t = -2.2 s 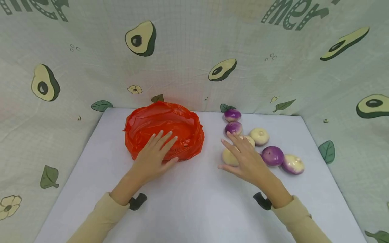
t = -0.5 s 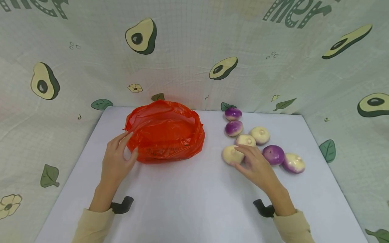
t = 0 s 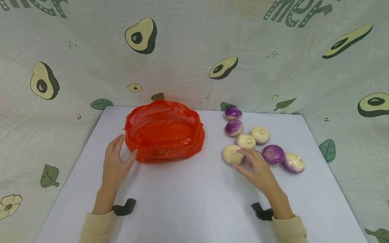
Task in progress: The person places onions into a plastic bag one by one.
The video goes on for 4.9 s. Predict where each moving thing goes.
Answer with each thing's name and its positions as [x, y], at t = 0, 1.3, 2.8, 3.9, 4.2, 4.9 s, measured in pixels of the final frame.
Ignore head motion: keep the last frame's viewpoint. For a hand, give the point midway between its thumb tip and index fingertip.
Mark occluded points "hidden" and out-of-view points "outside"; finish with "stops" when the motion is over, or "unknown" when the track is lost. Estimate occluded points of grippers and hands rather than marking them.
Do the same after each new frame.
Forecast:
right hand: [239, 161] [239, 160] [233, 154] stops

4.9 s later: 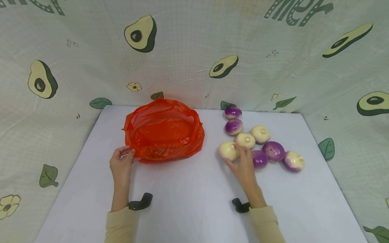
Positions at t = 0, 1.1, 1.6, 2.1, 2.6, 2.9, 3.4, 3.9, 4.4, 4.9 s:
white onion: [229, 151] [206, 135] [193, 131] [181, 131] [176, 130] [173, 129] [174, 135] [180, 142] [181, 143] [186, 141]
right hand: [232, 153] [210, 137] [194, 133] [182, 133] [176, 131] [171, 132] [172, 136] [178, 141] [182, 140] [182, 131]

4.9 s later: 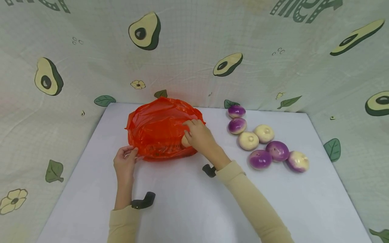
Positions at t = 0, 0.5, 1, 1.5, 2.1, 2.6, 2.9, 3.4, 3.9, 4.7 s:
right hand: [185, 129] [201, 132] [213, 142] [227, 148] [249, 155] [267, 157] [271, 158] [270, 155] [270, 157] [263, 161]

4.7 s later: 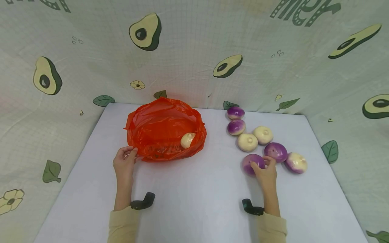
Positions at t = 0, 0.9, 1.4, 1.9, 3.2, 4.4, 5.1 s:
purple and white onion: [253, 165] [231, 147] [213, 137] [199, 136] [175, 143] [176, 147] [176, 147]
right hand: [262, 162] [237, 145] [216, 136] [201, 135] [171, 145] [172, 150] [175, 147]

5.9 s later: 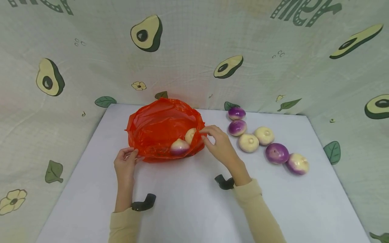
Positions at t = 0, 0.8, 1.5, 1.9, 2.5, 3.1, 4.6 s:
white onion with purple tinge: [248, 143] [248, 143] [248, 143] [249, 142] [250, 141] [250, 141] [240, 150]
right hand: [202, 136] [236, 137] [250, 143] [253, 142] [252, 140] [252, 139] [242, 150]

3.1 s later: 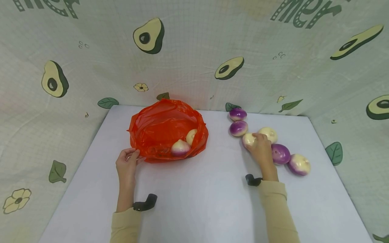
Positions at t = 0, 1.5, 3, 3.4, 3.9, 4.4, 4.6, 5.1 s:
white onion with purple tinge: [251, 142] [241, 151] [196, 144] [181, 145] [172, 145] [165, 147] [163, 147] [161, 149]
right hand: [253, 140] [244, 150] [196, 146] [180, 147] [170, 147] [162, 149] [161, 149] [158, 151]

